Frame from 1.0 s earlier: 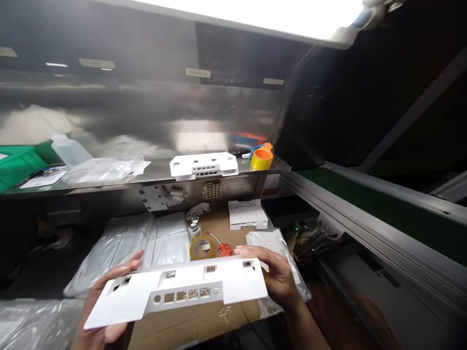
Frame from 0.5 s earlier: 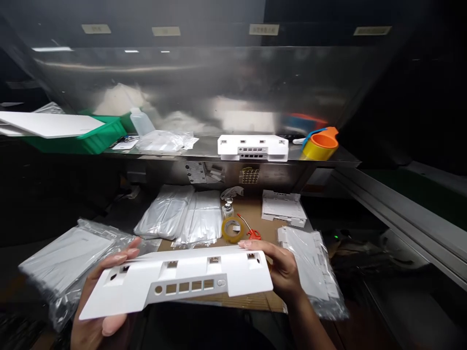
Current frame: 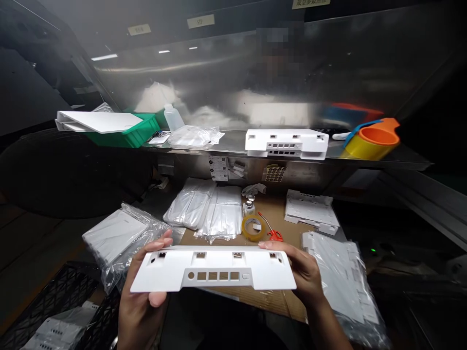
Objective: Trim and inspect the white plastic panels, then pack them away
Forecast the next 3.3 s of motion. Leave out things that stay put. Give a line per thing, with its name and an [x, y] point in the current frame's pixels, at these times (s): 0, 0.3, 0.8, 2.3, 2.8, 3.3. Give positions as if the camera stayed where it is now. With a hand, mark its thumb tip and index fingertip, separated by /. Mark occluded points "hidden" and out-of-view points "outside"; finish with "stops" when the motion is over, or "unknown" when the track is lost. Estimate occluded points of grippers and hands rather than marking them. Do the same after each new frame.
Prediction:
white plastic panel with port cutouts: [213, 268] [220, 269] [233, 275] hidden hidden [159, 275]
left hand: [162, 292]/[165, 245] [165, 307]/[165, 248] [171, 317]/[173, 251] unknown
right hand: [276, 257]/[267, 247] [283, 260]/[275, 251] [287, 267]/[277, 254] [249, 206]/[251, 202] [246, 206]/[248, 204] [209, 240]/[199, 235]

